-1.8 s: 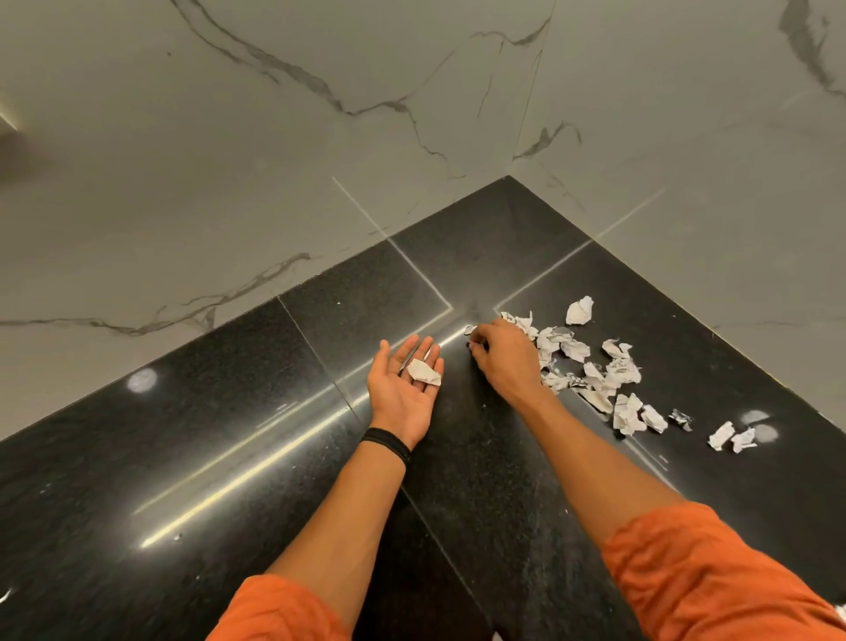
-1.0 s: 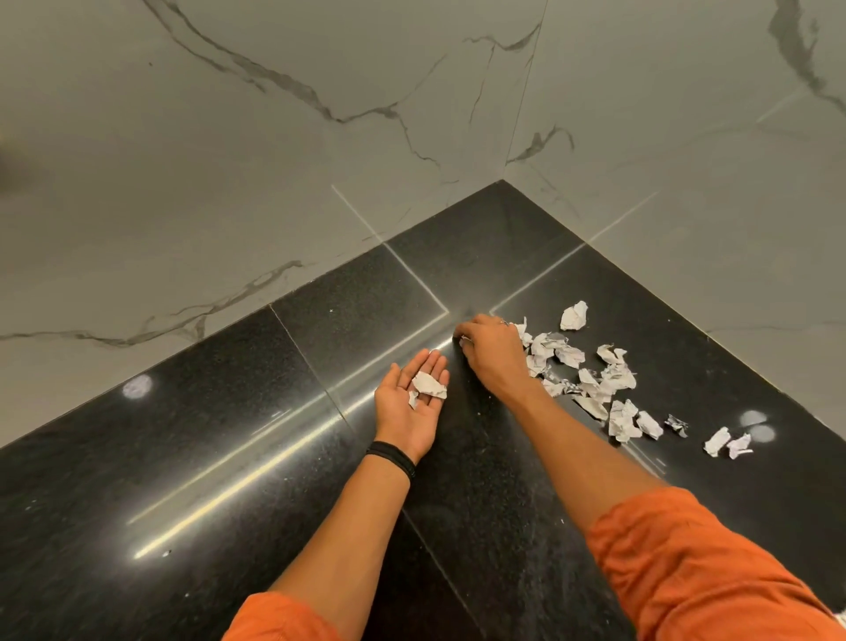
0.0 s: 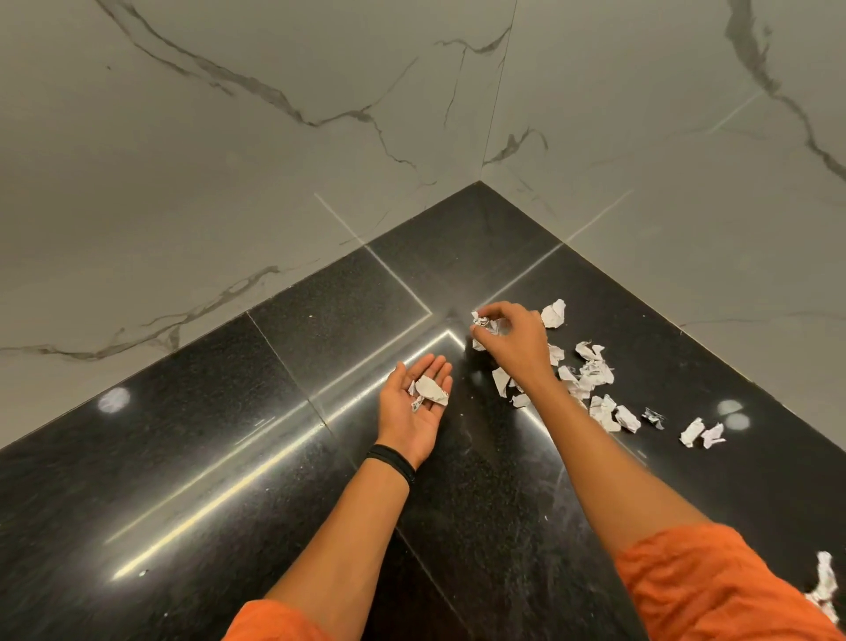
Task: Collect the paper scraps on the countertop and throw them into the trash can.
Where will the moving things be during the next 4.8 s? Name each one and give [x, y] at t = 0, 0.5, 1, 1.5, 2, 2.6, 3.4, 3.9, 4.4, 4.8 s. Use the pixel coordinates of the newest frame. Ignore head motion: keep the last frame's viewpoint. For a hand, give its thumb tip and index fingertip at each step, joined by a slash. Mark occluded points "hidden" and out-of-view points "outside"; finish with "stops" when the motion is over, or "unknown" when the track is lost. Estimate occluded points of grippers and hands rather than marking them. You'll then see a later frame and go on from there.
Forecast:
bunch of white paper scraps: [430, 391] [440, 407] [453, 399] [467, 411] [486, 376] [469, 394] [462, 402] [456, 411] [455, 414] [454, 423]
crumpled white paper scrap: [554, 313] [554, 313] [554, 313] [554, 313] [551, 317] [467, 383] hidden hidden hidden hidden
left hand: [408, 367]/[438, 362] [425, 375]/[456, 374] [439, 370]/[470, 369] [458, 373]/[488, 374] [476, 347]/[501, 349] [463, 364]/[487, 363] [453, 377]/[475, 374] [440, 380]/[469, 371] [435, 387]/[463, 380] [436, 393]/[466, 386]
right hand: [473, 327]/[477, 317] [432, 400]/[434, 388] [543, 344]/[537, 338] [483, 416]/[474, 405] [566, 333]/[548, 317] [474, 402]/[471, 371] [539, 361]/[535, 353] [510, 379]/[505, 362] [494, 373]/[491, 365] [508, 388]/[504, 379]

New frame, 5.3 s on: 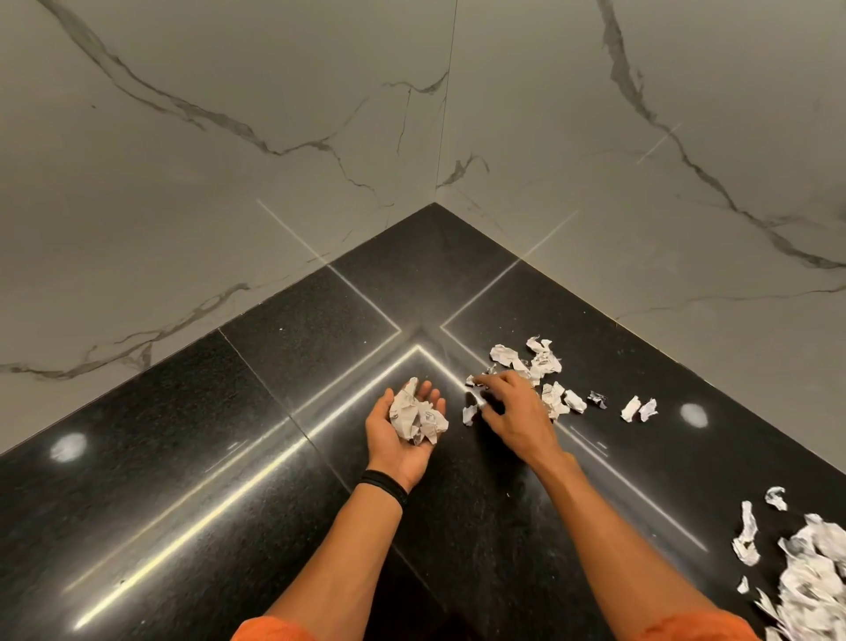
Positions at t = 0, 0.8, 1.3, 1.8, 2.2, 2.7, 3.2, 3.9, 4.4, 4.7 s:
bunch of white paper scraps: [416, 416] [417, 414] [413, 415] [422, 422] [425, 434] [434, 530] outside outside outside outside
left hand: [397, 391]/[424, 382] [405, 394]/[432, 387] [395, 391]/[420, 382] [404, 397]/[431, 390] [409, 404]/[441, 395] [421, 490]/[452, 481] outside outside outside outside
right hand: [480, 405]/[475, 383] [420, 426]/[421, 412] [470, 382]/[464, 375] [436, 398]/[429, 388] [471, 397]/[457, 391] [476, 495]/[452, 483] outside outside outside outside

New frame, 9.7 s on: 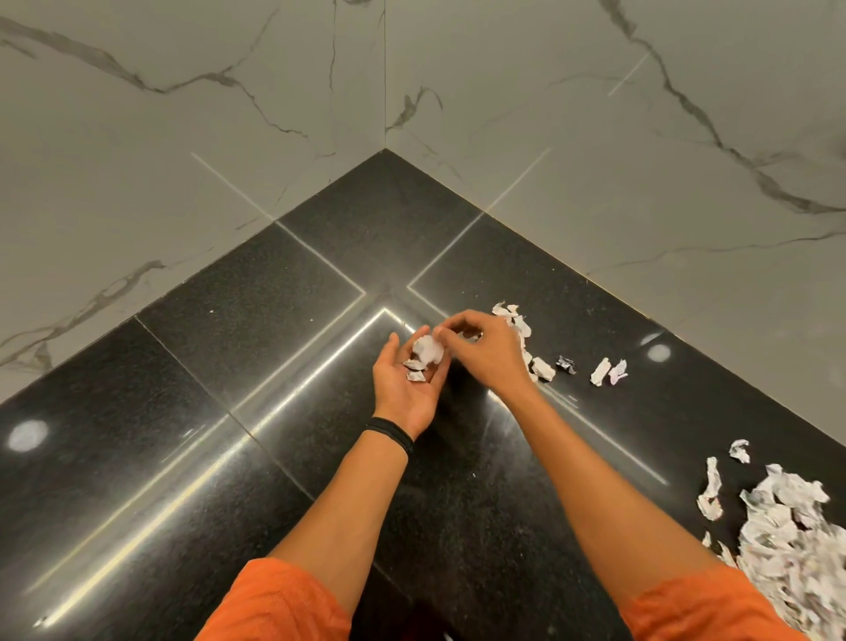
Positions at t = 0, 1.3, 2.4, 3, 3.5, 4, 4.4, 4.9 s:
bunch of white paper scraps: [422, 359] [429, 373] [449, 340] [431, 363] [440, 384] [448, 391] [456, 385] [455, 391]
left hand: [401, 338]/[430, 337] [414, 346]/[443, 348] [437, 319]/[461, 313] [420, 340]/[445, 337] [422, 354]/[449, 351] [434, 358]/[467, 359] [441, 357]/[468, 355] [442, 358]/[467, 359]
right hand: [442, 329]/[442, 330] [434, 357]/[436, 350] [502, 300]/[497, 294] [505, 316]/[511, 317] [491, 371]/[493, 362] [459, 376]/[459, 355] [536, 350]/[540, 339] [559, 341]/[560, 332]

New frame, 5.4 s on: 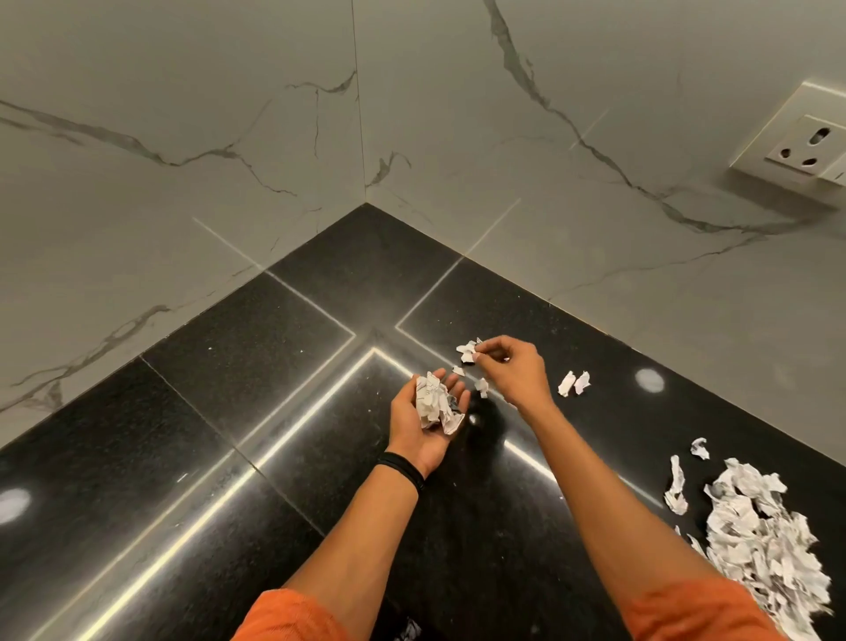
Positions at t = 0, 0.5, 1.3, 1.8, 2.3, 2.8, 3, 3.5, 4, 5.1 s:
bunch of white paper scraps: [438, 402] [421, 399] [438, 412] [426, 481] outside outside outside outside hidden hidden
left hand: [425, 377]/[449, 375] [407, 373]/[431, 372] [424, 382]/[450, 378] [411, 453]/[435, 442] outside outside outside outside outside [371, 624]/[409, 599]
right hand: [478, 357]/[475, 352] [469, 351]/[467, 351] [486, 377]/[469, 365] [447, 440]/[435, 428] outside/[393, 633] outside outside outside outside outside

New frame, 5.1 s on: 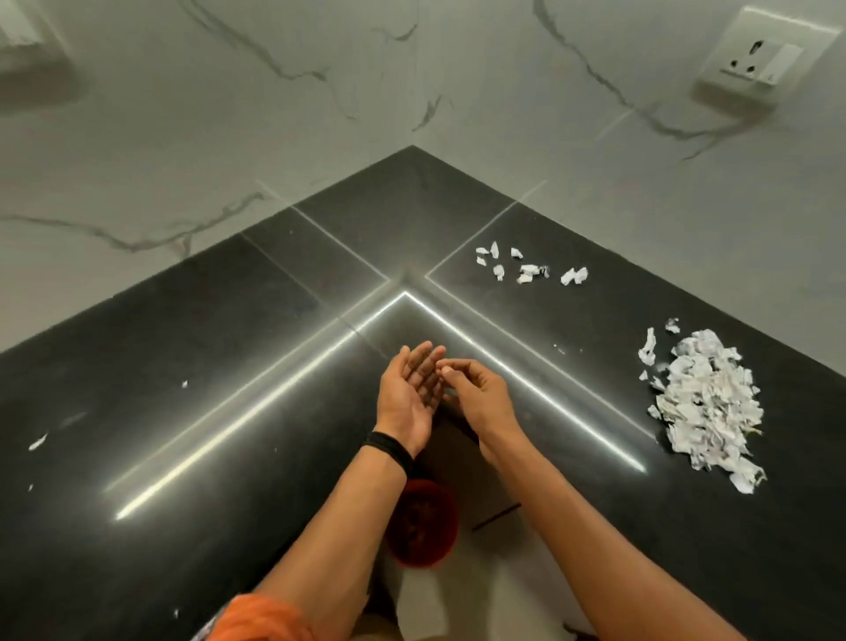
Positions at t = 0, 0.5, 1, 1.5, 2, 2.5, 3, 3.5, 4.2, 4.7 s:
bunch of small paper scraps: [498, 272] [498, 272] [499, 265] [466, 258] [448, 258] [451, 258] [454, 257] [457, 254] [469, 254] [478, 264]
left hand: [413, 350]/[438, 350] [441, 259]/[460, 265] [446, 239]/[460, 247] [450, 246]/[469, 251] [434, 246]/[450, 252] [434, 246]/[456, 247] [441, 246]/[462, 245] [445, 241]/[464, 244] [458, 243]/[478, 243] [472, 251]/[490, 253]
right hand: [446, 372]/[437, 366] [464, 287]/[461, 281] [500, 265]/[500, 268] [479, 246]/[476, 244] [472, 252]/[472, 251] [484, 243]/[481, 242] [461, 242]/[462, 239] [494, 246]/[495, 245] [520, 248]/[516, 247] [530, 262]/[532, 257]

